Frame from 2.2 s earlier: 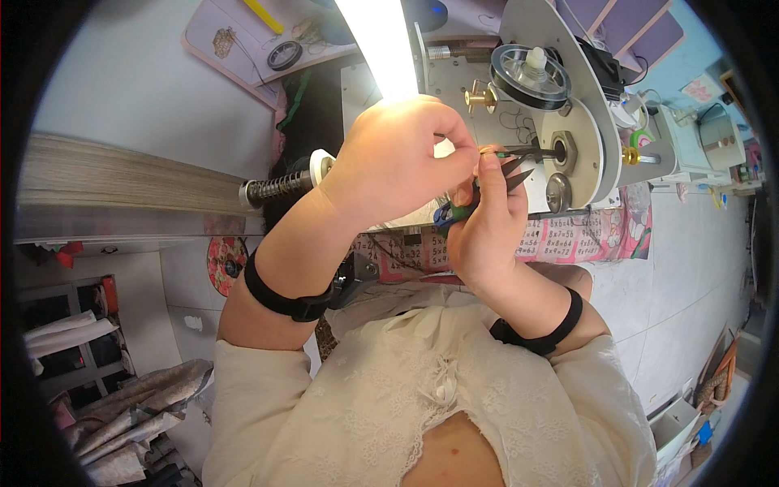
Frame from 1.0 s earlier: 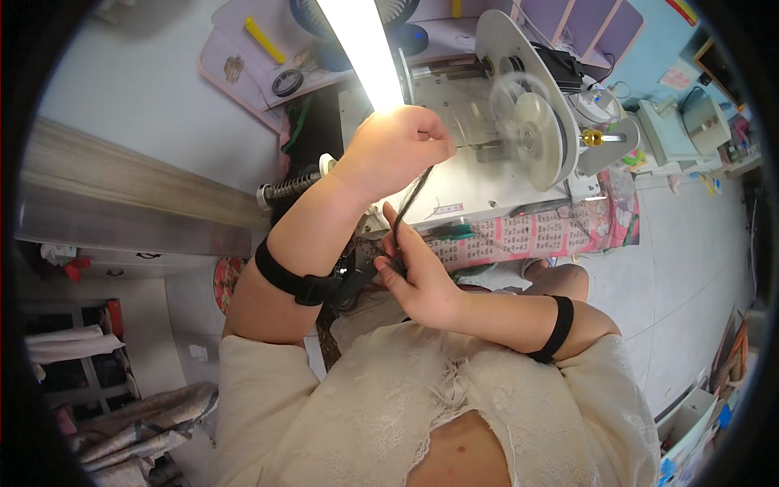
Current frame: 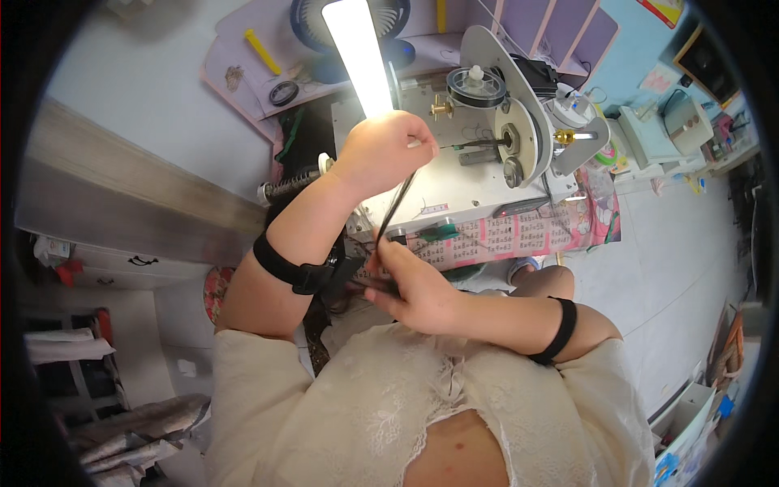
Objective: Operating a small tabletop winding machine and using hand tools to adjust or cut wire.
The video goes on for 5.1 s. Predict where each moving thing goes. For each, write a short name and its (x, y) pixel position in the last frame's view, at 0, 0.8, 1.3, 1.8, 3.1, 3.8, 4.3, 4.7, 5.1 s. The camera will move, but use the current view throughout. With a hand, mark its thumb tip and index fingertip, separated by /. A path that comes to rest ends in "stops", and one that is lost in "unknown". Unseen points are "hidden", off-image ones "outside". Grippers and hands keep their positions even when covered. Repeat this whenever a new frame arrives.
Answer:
black thread snips with green and blue handle: (381, 286) hidden hidden hidden (467, 187) (443, 200) (472, 199) (448, 115) (487, 197)
thin bundle of black hair strands: (398, 200) hidden hidden (430, 150) (427, 166) (425, 168) (424, 169) hidden hidden
left hand: (428, 151)/(424, 148) (448, 143)/(424, 116) (448, 139)/(442, 130) (448, 149)/(447, 143) (456, 157)/(458, 141) (448, 149)/(444, 152) (447, 167)/(457, 146) (446, 137)/(438, 130) (444, 187)/(451, 186)
right hand: (376, 291)/(380, 225) (509, 97)/(450, 60) (492, 112)/(456, 59) (476, 108)/(441, 68) (445, 178)/(440, 177) (442, 152)/(432, 161) (447, 193)/(448, 198) (430, 115)/(424, 116) (459, 187)/(463, 189)

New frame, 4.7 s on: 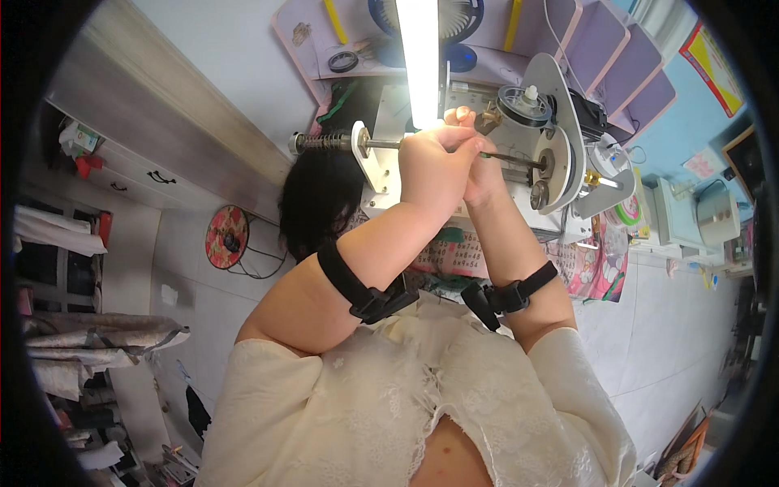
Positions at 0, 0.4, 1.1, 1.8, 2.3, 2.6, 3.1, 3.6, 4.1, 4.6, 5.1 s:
black thread snips with green and blue handle: (484, 124) (499, 210) (486, 138) (482, 160) (481, 188) (497, 238) (486, 128) (490, 184) (498, 221) (488, 133) (477, 144)
thin bundle of black hair strands: hidden hidden hidden (448, 156) (446, 171) (443, 181) (444, 173) (445, 166) (448, 194) (450, 172) (449, 170)
left hand: (477, 143)/(471, 135) (461, 188)/(467, 189) (476, 146)/(471, 137) (471, 150)/(469, 132) (467, 170)/(464, 170) (452, 185)/(474, 178) (475, 143)/(473, 138) (445, 204)/(447, 204) (461, 150)/(466, 143) (465, 163)/(471, 165) (468, 163)/(472, 165)
right hand: (468, 119)/(463, 119) (475, 192)/(478, 196) (462, 130)/(455, 131) (459, 145)/(459, 146) (464, 165)/(447, 163) (460, 224)/(466, 235) (464, 121)/(458, 122) (471, 171)/(468, 162) (506, 244)/(492, 211) (496, 152)/(474, 113) (494, 150)/(478, 128)

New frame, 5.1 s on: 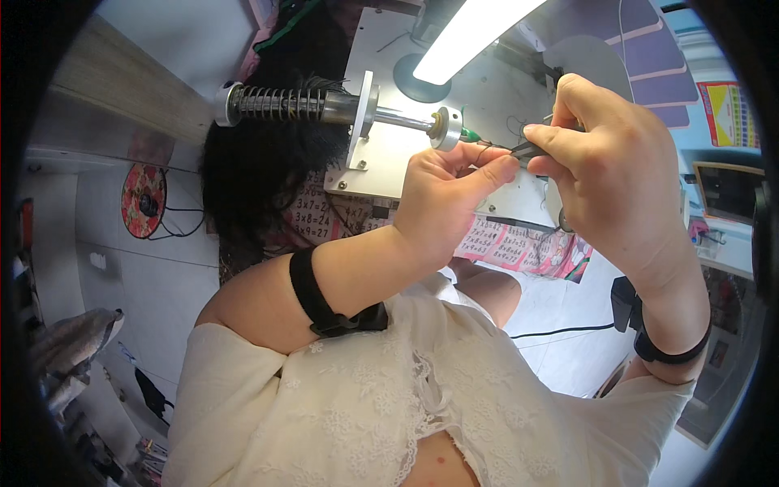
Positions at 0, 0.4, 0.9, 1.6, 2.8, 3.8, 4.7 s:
black thread snips with green and blue handle: (538, 147) (533, 150) (531, 149) (638, 260) (534, 227) (489, 192) (565, 299)
thin bundle of black hair strands: (477, 162) (477, 161) (469, 170) hidden (425, 223) (426, 192) (485, 294)
left hand: (511, 162)/(510, 163) (512, 164)/(511, 162) (509, 163)/(507, 160) (510, 153)/(533, 147) (456, 214)/(476, 208) (415, 188)/(420, 186) (417, 261)/(432, 233)
right hand: (556, 162)/(549, 130) (557, 157)/(551, 131) (565, 152)/(558, 127) (613, 265)/(644, 225) (498, 222)/(504, 213) (468, 195)/(474, 196) (546, 308)/(554, 306)

